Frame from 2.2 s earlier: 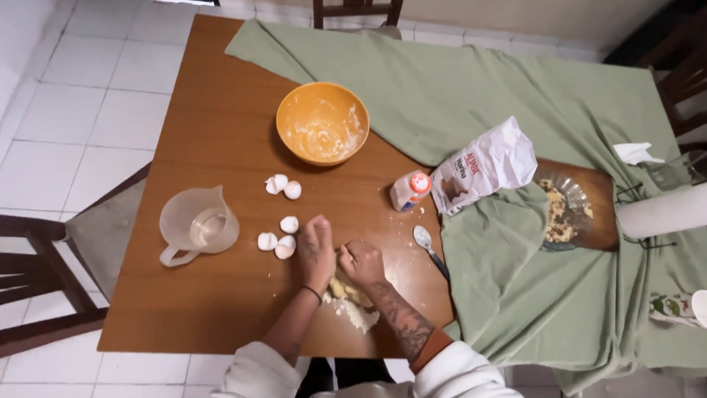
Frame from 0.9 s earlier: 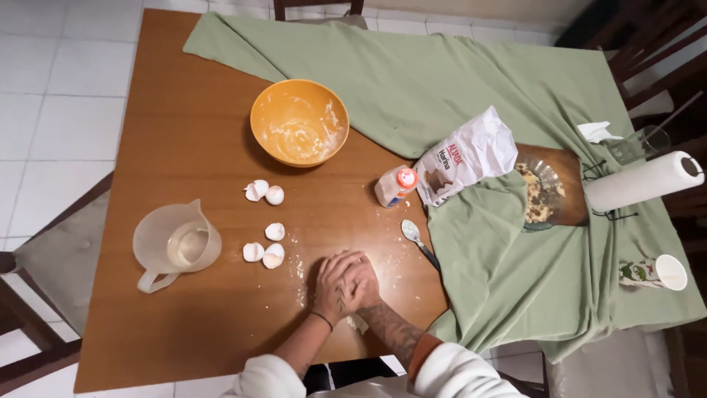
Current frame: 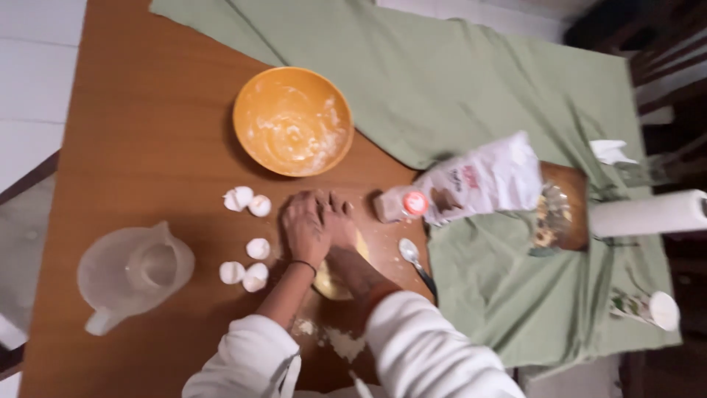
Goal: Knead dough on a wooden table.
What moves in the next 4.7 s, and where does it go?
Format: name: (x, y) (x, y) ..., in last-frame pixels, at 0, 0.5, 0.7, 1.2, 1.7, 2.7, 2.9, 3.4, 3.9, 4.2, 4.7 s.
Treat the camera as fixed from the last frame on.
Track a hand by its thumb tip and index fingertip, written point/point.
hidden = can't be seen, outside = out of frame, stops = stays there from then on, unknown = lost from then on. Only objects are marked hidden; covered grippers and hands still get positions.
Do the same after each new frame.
pale yellow dough: (338, 269) (347, 295) (353, 301) (356, 280) (347, 251) (357, 282) (355, 275) (348, 249) (358, 253) (335, 271) (342, 289)
left hand: (333, 217)/(327, 203) (338, 260)/(332, 246) (364, 289)/(357, 269) (353, 277)/(347, 253) (327, 207)/(318, 192) (353, 289)/(348, 270) (347, 286)/(341, 264) (322, 230)/(314, 212) (310, 264)/(300, 252) (326, 261)/(320, 249) (330, 273)/(326, 261)
right hand: (312, 229)/(316, 205) (328, 282)/(331, 270) (330, 291)/(333, 272) (324, 277)/(326, 256) (315, 221)/(316, 198) (320, 287)/(316, 263) (315, 288)/(308, 262) (300, 255)/(298, 230) (311, 249)/(319, 235) (346, 221)/(332, 236) (320, 220)/(321, 225)

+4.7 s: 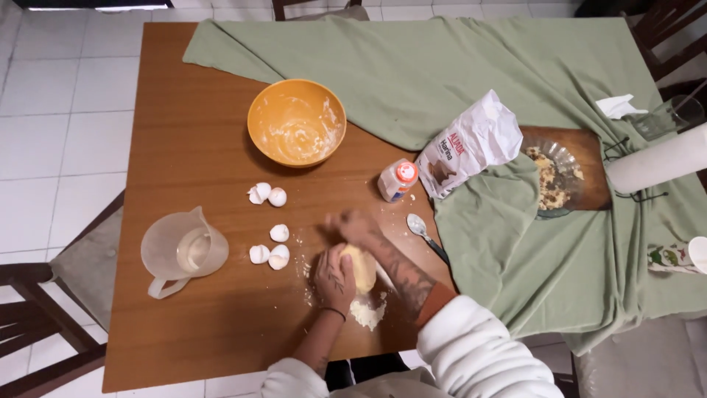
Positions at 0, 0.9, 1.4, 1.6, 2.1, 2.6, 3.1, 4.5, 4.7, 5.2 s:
pale yellow dough: (357, 270) (344, 265) (342, 258) (344, 253) (347, 281) (342, 283) (340, 256) (340, 260) (344, 254) (349, 243)
left hand: (344, 253)/(341, 246) (359, 218)/(339, 202) (343, 206)/(328, 194) (319, 201)/(332, 193) (344, 219)/(364, 228) (337, 260)/(341, 250) (342, 208)/(333, 193) (381, 253)/(377, 239) (389, 247)/(382, 226) (395, 219)/(389, 210)
right hand: (333, 210)/(337, 219) (353, 200)/(337, 215) (349, 198)/(336, 210) (356, 211)/(346, 216) (354, 283)/(350, 265) (345, 266)/(343, 257) (344, 210)/(348, 195) (391, 238)/(387, 237) stops

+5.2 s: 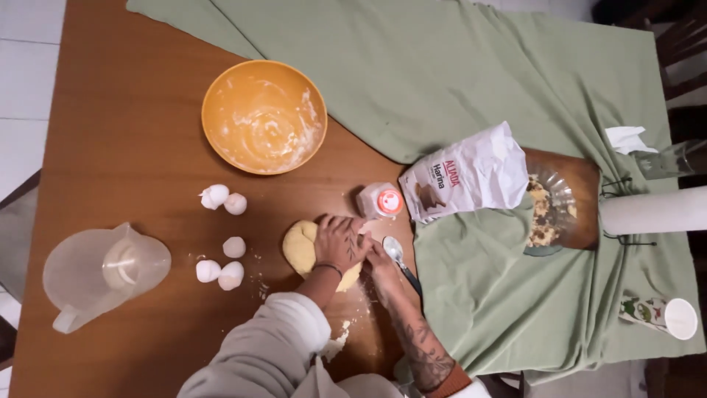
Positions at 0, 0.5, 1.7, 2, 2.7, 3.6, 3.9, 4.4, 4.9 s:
pale yellow dough: (318, 253) (321, 250) (318, 283) (327, 274) (313, 287) (319, 257) (320, 254) (309, 288) (306, 277)
left hand: (370, 235)/(365, 222) (364, 235)/(362, 229) (337, 263)/(329, 256) (324, 255)/(319, 254) (312, 257)/(309, 236) (310, 196)/(298, 176) (316, 200)/(300, 177) (313, 247)/(309, 253) (306, 266)/(303, 248)
right hand: (369, 247)/(361, 240) (362, 255)/(361, 256) (327, 266)/(331, 245) (345, 277)/(352, 246) (315, 249)/(316, 230) (312, 196)/(319, 172) (314, 200)/(319, 181) (317, 249)/(320, 248) (310, 265)/(308, 247)

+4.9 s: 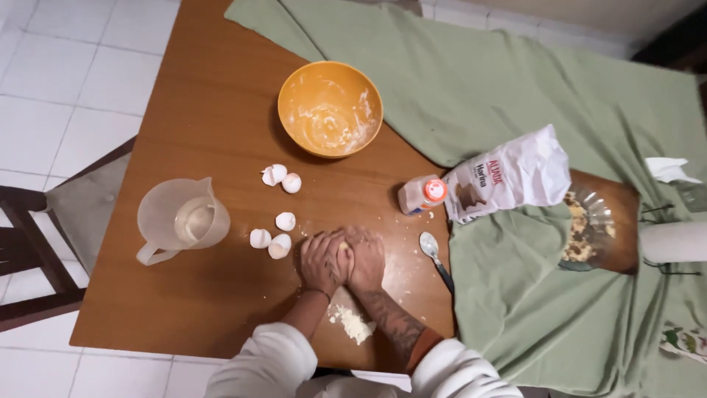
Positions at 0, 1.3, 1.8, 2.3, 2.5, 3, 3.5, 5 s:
pale yellow dough: (342, 261) (343, 261) (338, 241) (334, 215) (335, 215) (346, 248) (347, 256) (333, 261)
left hand: (345, 250)/(343, 234) (348, 234)/(343, 244) (347, 236)/(350, 220) (347, 180)/(348, 170) (353, 170)/(350, 165) (351, 189)/(348, 193) (350, 185)/(354, 209) (355, 254)/(352, 238)
right hand: (347, 251)/(348, 234) (352, 238)/(351, 245) (350, 239)/(351, 225) (358, 186)/(360, 180) (358, 186)/(358, 186) (349, 250)/(361, 251) (349, 251)/(358, 233) (372, 255)/(377, 243)

